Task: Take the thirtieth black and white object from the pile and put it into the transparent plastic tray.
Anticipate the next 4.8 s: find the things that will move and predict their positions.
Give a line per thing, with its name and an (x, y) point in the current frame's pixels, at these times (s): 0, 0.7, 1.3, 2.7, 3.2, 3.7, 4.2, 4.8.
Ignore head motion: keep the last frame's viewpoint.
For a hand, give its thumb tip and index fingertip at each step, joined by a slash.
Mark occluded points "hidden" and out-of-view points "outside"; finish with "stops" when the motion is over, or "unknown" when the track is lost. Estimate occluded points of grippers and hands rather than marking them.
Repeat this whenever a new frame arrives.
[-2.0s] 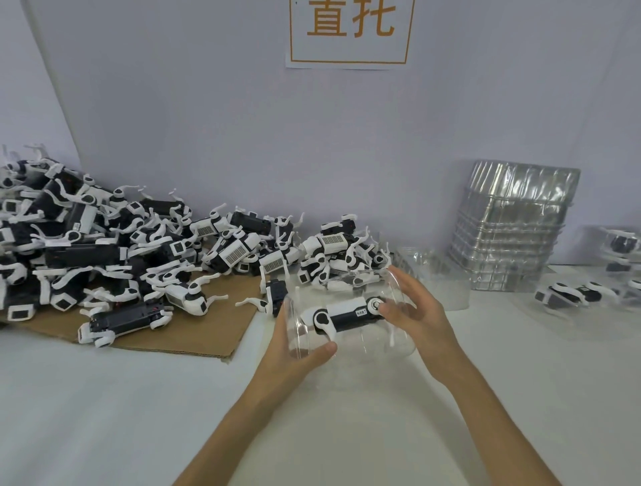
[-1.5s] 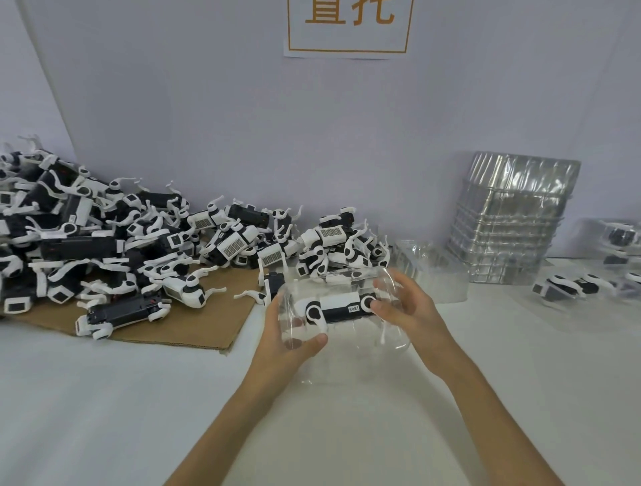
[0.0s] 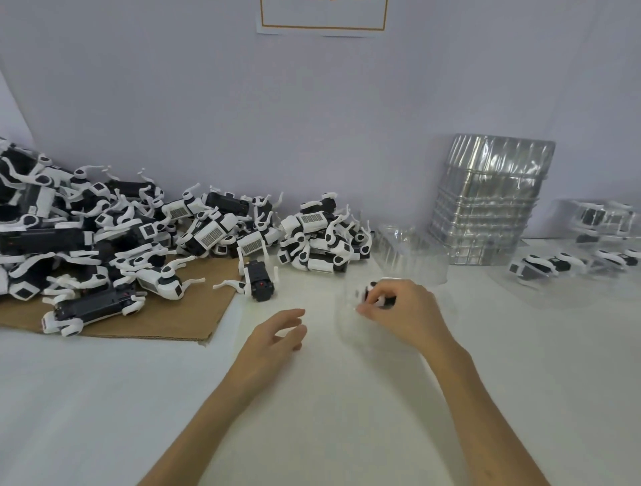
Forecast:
black and white toy robot dog: (381, 296) (503, 262) stops
clear plastic tray: (391, 311) (505, 276) stops
clear plastic tray: hidden hidden hidden hidden hidden (290, 299) (346, 334) (280, 270)
nested clear plastic trays: (411, 255) (411, 255) (411, 255) (295, 288) (293, 294) (305, 270) (388, 220) (350, 348)
left hand: (302, 324)/(307, 309) (300, 325)/(306, 316) (301, 330)/(308, 318) (306, 312)/(317, 319) (306, 319)/(310, 328) (303, 314)/(310, 324) (321, 336)/(312, 333) (272, 297)/(283, 298)
right hand: (356, 309)/(369, 308) (420, 289)/(408, 281) (453, 271)/(450, 261) (330, 303)/(335, 305) (317, 302)/(322, 304) (345, 285)/(344, 296) (401, 257)/(399, 266) (319, 306)/(328, 263)

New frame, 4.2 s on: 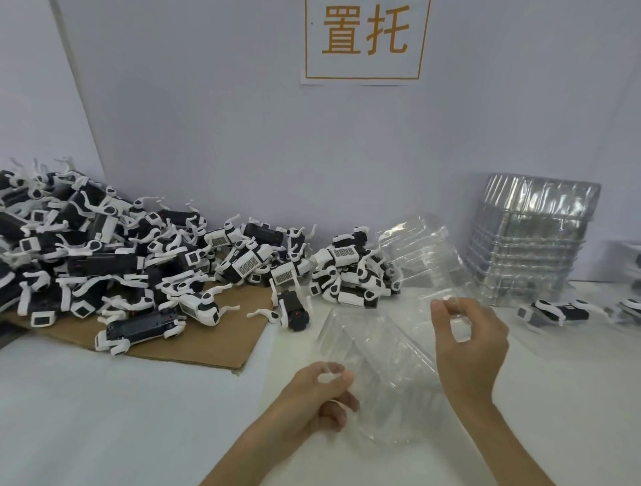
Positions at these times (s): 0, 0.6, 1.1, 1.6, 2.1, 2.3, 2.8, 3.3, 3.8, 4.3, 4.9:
clear plastic tray: (379, 376) (317, 306) (297, 311) (308, 319) (329, 358) (347, 374) (353, 364) (349, 361) (360, 393) (392, 430) (385, 422)
nested clear plastic trays: (429, 266) (390, 395) (402, 367) (439, 335) (445, 293) stops
black and white toy robot dog: (338, 256) (338, 256) (338, 256) (338, 256) (338, 256) (338, 256) (338, 256) (394, 272) (447, 325) (437, 320) (396, 341)
left hand: (354, 376)/(344, 371) (308, 333)/(318, 334) (272, 313)/(281, 321) (277, 314)/(286, 330) (287, 325)/(295, 339) (305, 352)/(292, 347) (315, 352)/(321, 325) (334, 348)/(316, 313) (336, 353)/(340, 350) (345, 376)/(350, 343) (332, 362)/(352, 352)
right hand: (438, 300)/(437, 308) (356, 345)/(365, 303) (389, 373)/(397, 365) (444, 317)/(445, 329) (420, 341)/(412, 338) (397, 336)/(396, 322) (369, 291)/(370, 266) (425, 251)/(409, 260) (455, 284)/(442, 298) (437, 294)/(429, 299) (388, 327)/(393, 311)

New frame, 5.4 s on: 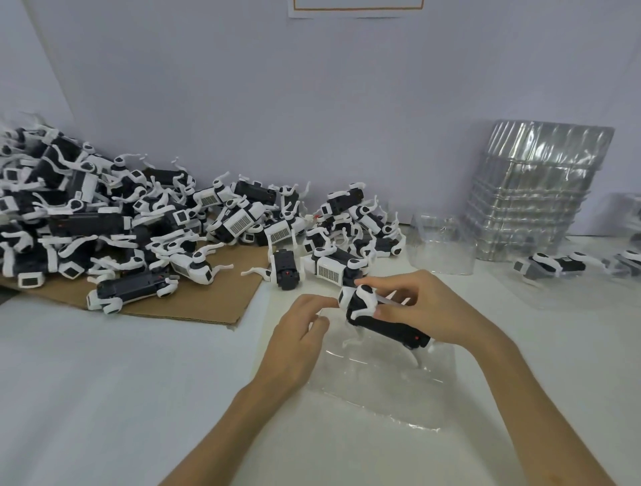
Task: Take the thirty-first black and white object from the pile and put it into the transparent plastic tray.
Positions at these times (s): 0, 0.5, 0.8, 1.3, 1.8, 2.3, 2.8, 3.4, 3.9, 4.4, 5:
clear plastic tray: (381, 367) (386, 366) (384, 366) (384, 363) (378, 346) (349, 331) (341, 303) (344, 295) (356, 300) stops
black and white toy robot dog: (386, 319) (391, 327) (388, 328) (387, 335) (376, 321) (352, 315) (339, 290) (342, 284) (353, 289) stops
left hand: (323, 318)/(345, 305) (326, 319)/(346, 292) (326, 320)/(351, 288) (322, 315)/(353, 308) (340, 309)/(329, 294) (323, 310)/(305, 291) (317, 294)/(297, 266) (334, 319)/(295, 262) (345, 325)/(297, 261) (342, 325)/(294, 265) (336, 308)/(295, 268)
right hand: (366, 309)/(352, 281) (370, 316)/(353, 287) (367, 319)/(353, 288) (355, 335)/(344, 303) (375, 304)/(358, 280) (365, 284)/(354, 265) (369, 287)/(372, 274) (373, 286)/(392, 249) (388, 289)/(388, 260) (388, 291)/(385, 270) (391, 279)/(391, 273)

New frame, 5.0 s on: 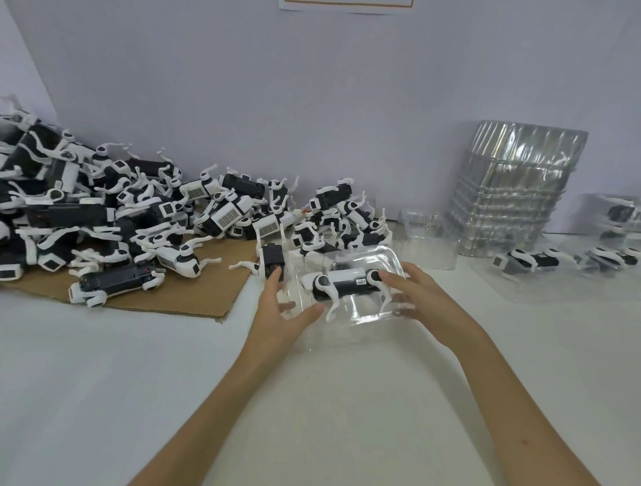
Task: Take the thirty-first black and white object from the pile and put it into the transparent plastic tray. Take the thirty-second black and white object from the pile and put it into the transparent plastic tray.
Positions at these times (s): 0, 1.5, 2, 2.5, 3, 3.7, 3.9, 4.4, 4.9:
clear plastic tray: (346, 295) (339, 324) (429, 294) (477, 284) (470, 276) (554, 275) stops
nested clear plastic trays: (428, 240) (428, 240) (428, 240) (428, 240) (428, 240) (428, 240) (428, 240) (415, 229) (423, 246)
black and white toy robot dog: (344, 284) (345, 305) (430, 278) (480, 273) (470, 261) (558, 263) (552, 258) stops
left hand: (324, 301)/(284, 262) (307, 292)/(292, 269) (298, 291)/(294, 272) (297, 293)/(294, 277) (299, 296)/(296, 281) (302, 296)/(299, 282) (303, 297)/(301, 283) (307, 297)/(306, 284) (319, 311)/(334, 314)
right hand: (378, 273)/(378, 267) (355, 290)/(347, 274) (422, 288)/(409, 280) (404, 291)/(411, 293) (427, 274)/(432, 267) (551, 278)/(567, 269) (506, 269)/(515, 261) (425, 261)/(430, 226) (423, 237)/(431, 231)

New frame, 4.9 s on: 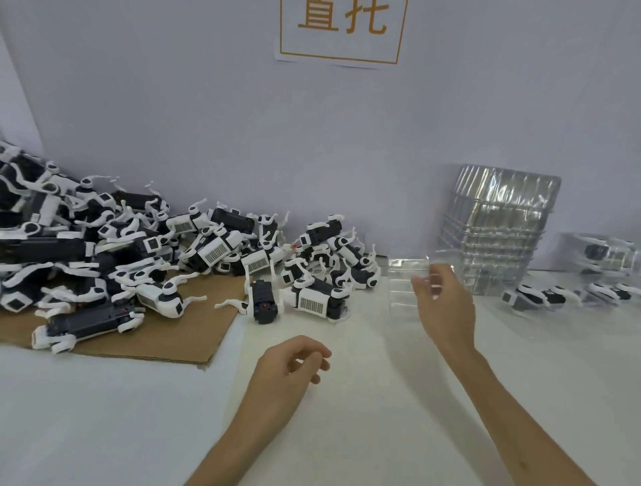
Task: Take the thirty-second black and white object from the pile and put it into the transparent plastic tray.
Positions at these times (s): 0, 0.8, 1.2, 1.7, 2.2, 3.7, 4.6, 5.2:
nested clear plastic trays: (421, 289) (345, 329) (344, 332) (350, 337) (351, 344) (356, 328) (319, 291) (305, 280)
clear plastic tray: hidden hidden hidden hidden hidden hidden (462, 249) (405, 347)
left hand: (312, 357)/(329, 360) (314, 339)/(323, 334) (323, 347)/(313, 355) (323, 337)/(343, 329) (324, 341)/(346, 331) (332, 341)/(341, 345) (268, 323)/(281, 324) (271, 324)/(274, 315)
right hand: (416, 275)/(424, 270) (323, 352)/(339, 306) (330, 342)/(333, 324) (344, 337)/(340, 317) (349, 339)/(343, 318) (361, 333)/(351, 317) (436, 288)/(434, 277) (409, 303)/(406, 303)

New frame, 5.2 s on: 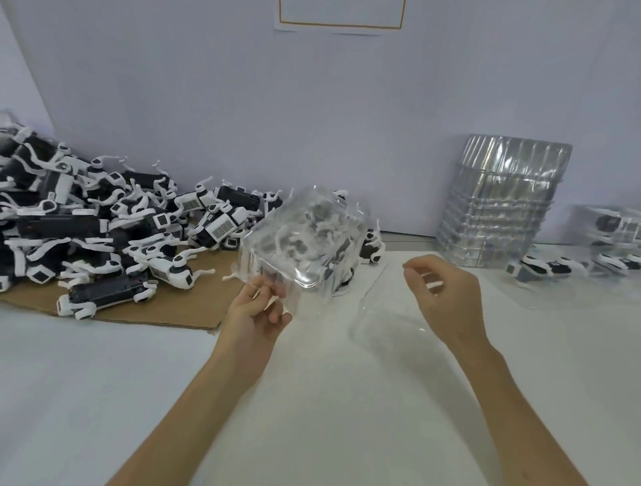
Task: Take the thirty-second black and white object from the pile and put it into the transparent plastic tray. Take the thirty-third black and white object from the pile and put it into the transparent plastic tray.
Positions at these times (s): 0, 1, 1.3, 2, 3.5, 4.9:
nested clear plastic trays: (303, 246) (414, 229) (412, 242) stops
clear plastic tray: (401, 311) (398, 313) (384, 321) (345, 353) (338, 348) (344, 354)
black and white toy robot dog: (315, 269) (315, 269) (315, 269) (315, 269) (315, 269) (336, 305)
left hand: (274, 290)/(276, 282) (312, 302)/(316, 285) (305, 309)/(312, 294) (327, 324)/(321, 301) (293, 320)/(301, 311) (282, 302)/(289, 310)
right hand: (407, 270)/(404, 270) (435, 236)/(426, 229) (370, 288)/(360, 279) (336, 339)/(347, 285) (326, 283)/(316, 262) (359, 294)/(350, 295)

